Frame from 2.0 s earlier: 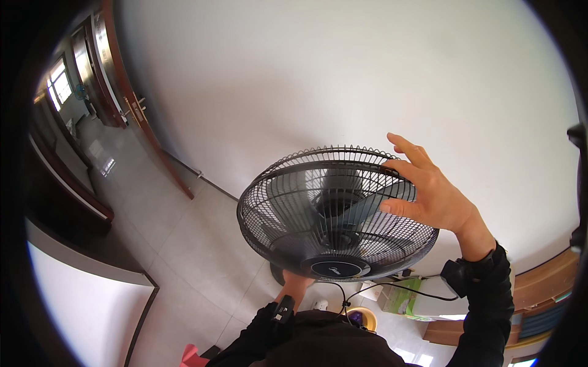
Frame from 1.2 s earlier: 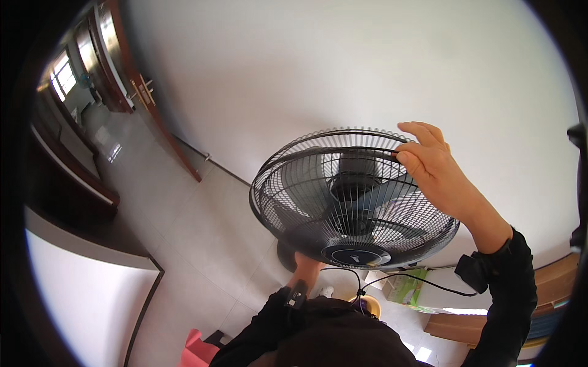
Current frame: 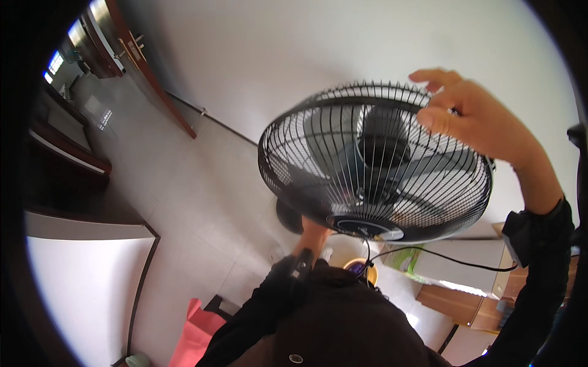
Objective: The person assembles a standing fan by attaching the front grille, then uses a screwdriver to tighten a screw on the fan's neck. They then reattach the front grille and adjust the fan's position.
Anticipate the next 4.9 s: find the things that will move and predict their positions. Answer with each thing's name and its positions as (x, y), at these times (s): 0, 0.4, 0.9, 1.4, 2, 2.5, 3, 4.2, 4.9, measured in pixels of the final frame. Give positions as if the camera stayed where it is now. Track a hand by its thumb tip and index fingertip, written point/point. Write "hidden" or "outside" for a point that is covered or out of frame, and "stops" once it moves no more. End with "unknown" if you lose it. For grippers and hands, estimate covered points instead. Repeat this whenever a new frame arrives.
black wire front fan grille: (372, 176) (374, 169) (374, 172) (374, 168) (372, 165) (373, 162) (373, 159) (361, 162) (347, 165)
black plastic grille retaining ring: (375, 161) (378, 150) (388, 148) (392, 146) (391, 144) (376, 146) (376, 144) (396, 146) (415, 152)
left hand: (337, 208)/(327, 196) (336, 208)/(326, 196) (335, 209)/(324, 199) (333, 209)/(323, 199) (333, 211)/(323, 202) (324, 200)/(331, 196) (307, 198)/(319, 187) (312, 196)/(319, 189) (309, 196)/(312, 191)
right hand: (420, 120)/(432, 122) (417, 113)/(438, 104) (435, 140)/(437, 108) (437, 142)/(445, 88) (429, 138)/(436, 87) (433, 125)/(435, 79) (434, 128)/(434, 81) (487, 149)/(493, 126) (487, 154)/(484, 138)

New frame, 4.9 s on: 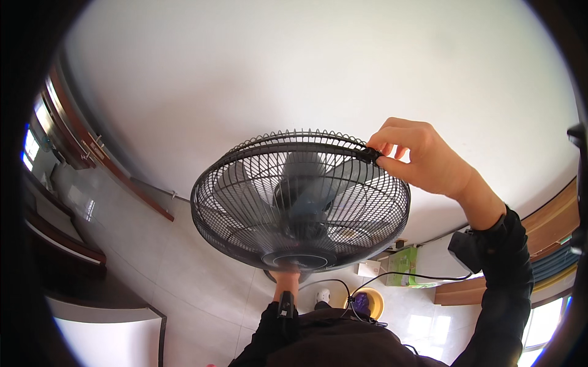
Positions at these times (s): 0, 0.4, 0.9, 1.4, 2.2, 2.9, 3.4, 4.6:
black wire front fan grille: (300, 213) (301, 220) (304, 229) (306, 227) (302, 212) (297, 210) (295, 209) (305, 207)
black plastic grille retaining ring: (300, 197) (300, 205) (297, 213) (300, 209) (302, 197) (297, 195) (294, 193) (304, 192)
left hand: (274, 251)/(277, 245) (268, 260)/(278, 250) (284, 259)/(288, 249) (301, 257)/(297, 249) (289, 253)/(287, 249) (264, 255)/(276, 243) (265, 256)/(276, 246) (272, 260)/(276, 254)
right hand: (387, 162)/(373, 149) (388, 168)/(381, 155) (382, 191)/(362, 184) (387, 195)/(370, 190) (379, 172)/(361, 145) (404, 213)/(401, 174) (410, 216)/(409, 203) (432, 184)/(416, 199)

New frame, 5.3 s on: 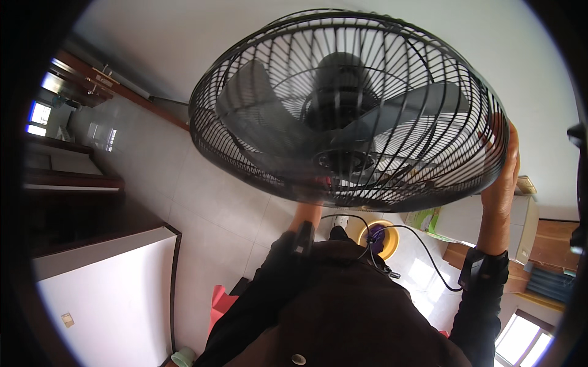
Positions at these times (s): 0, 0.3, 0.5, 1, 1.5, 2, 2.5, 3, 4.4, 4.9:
black wire front fan grille: (347, 124) (340, 165) (337, 177) (326, 221) (318, 245) (328, 223) (340, 181) (359, 127) (363, 134) (361, 135)
black plastic grille retaining ring: (347, 99) (328, 101) (328, 101) (328, 101) (333, 94) (341, 123) (340, 152) (344, 107) (349, 121) (349, 125)
left hand: (300, 169)/(312, 162) (293, 182)/(305, 176) (288, 189)/(300, 183) (289, 182)/(301, 175) (292, 178)/(303, 171) (294, 177)/(306, 170) (294, 179)/(306, 171) (301, 171)/(313, 161) (302, 165)/(313, 158) (294, 167)/(314, 151)
right hand: (518, 145)/(496, 116) (516, 170)/(486, 126) (513, 167)/(482, 123) (516, 194)/(481, 129) (445, 68)/(430, 71) (527, 251)/(486, 123) (508, 200)/(495, 158) (528, 127)/(513, 117) (525, 80)/(506, 80) (521, 80)/(503, 81)

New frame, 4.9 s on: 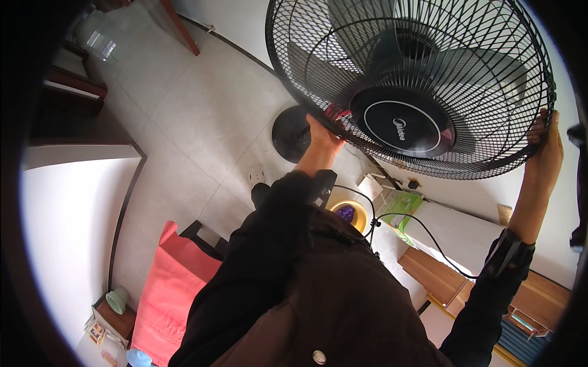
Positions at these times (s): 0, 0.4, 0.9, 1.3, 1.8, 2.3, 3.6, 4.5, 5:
black wire front fan grille: (410, 92) (403, 92) (399, 94) (404, 91) (404, 87) (402, 85) (401, 82) (401, 77) (369, 163)
black plastic grille retaining ring: (412, 73) (415, 68) (416, 73) (413, 68) (449, 59) (465, 69) (442, 58) (438, 46) (458, 96)
left hand: (312, 104)/(339, 97) (314, 97)/(338, 93) (319, 99)/(342, 97) (323, 103)/(343, 100) (339, 126)/(338, 106) (323, 113)/(339, 111) (354, 135)/(343, 117) (334, 115)/(343, 111) (298, 110)/(323, 108)
right hand: (554, 113)/(540, 107) (555, 118)/(540, 111) (554, 117)/(539, 112) (552, 113)/(536, 105) (553, 120)/(533, 112) (551, 149)/(527, 143) (549, 121)/(531, 121) (545, 124)/(524, 126) (535, 188)/(517, 197)

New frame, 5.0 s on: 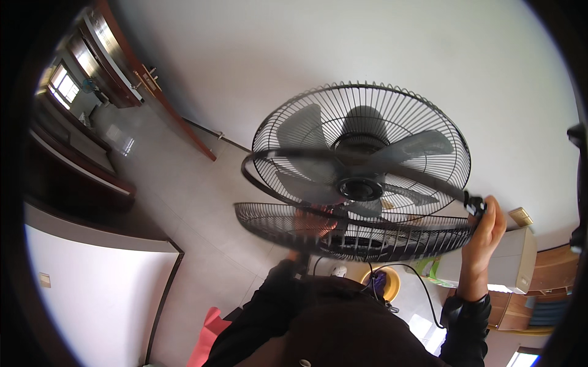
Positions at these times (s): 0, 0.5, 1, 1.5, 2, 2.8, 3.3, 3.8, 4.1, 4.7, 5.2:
black wire front fan grille: (354, 237) (368, 281) (352, 304) (368, 307) (388, 301) (408, 300) (409, 309) (413, 318) (410, 365) outside outside
black plastic grille retaining ring: (360, 187) (362, 291) (357, 306) (370, 308) (378, 297) (396, 297) (404, 307) (425, 328) outside outside outside
left hand: (302, 206)/(321, 199) (272, 233)/(296, 230) (278, 247)/(298, 254) (300, 259)/(321, 241) (326, 254)/(346, 220) (361, 244)/(376, 209) (375, 238)/(386, 226) (387, 238)/(386, 230) (358, 241)/(359, 238) (397, 270)/(397, 270) (447, 341)/(445, 336)
right hand: (490, 199)/(478, 215) (493, 266)/(470, 273) (487, 299)/(469, 307) (462, 330)/(453, 318) (442, 344)/(443, 322) (436, 352)/(449, 331) (411, 353)/(419, 340) outside/(411, 366) outside outside outside

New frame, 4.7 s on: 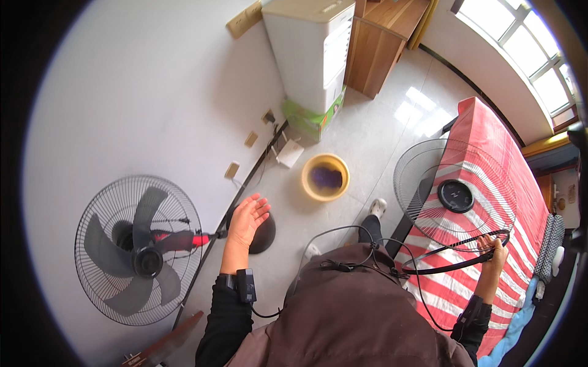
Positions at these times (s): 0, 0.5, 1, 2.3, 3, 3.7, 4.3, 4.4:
black wire front fan grille: (455, 195) (470, 124) (474, 61) outside outside stops
black plastic grille retaining ring: (446, 252) (503, 159) (505, 81) outside (406, 0) (404, 9) (409, 1) (409, 1)
left hand: (253, 201)/(258, 195) (383, 121)/(379, 121) (439, 74)/(437, 73) (412, 14)/(404, 12) (395, 10)/(392, 16) (389, 25)/(387, 30) (375, 60)/(369, 65) (369, 69)/(362, 73)
right hand: (495, 238)/(492, 240) (511, 163)/(510, 157) (516, 95)/(514, 89) outside (432, 18)/(431, 21) (434, 24)/(431, 29) (420, 35)/(419, 37) (415, 32)/(414, 34)

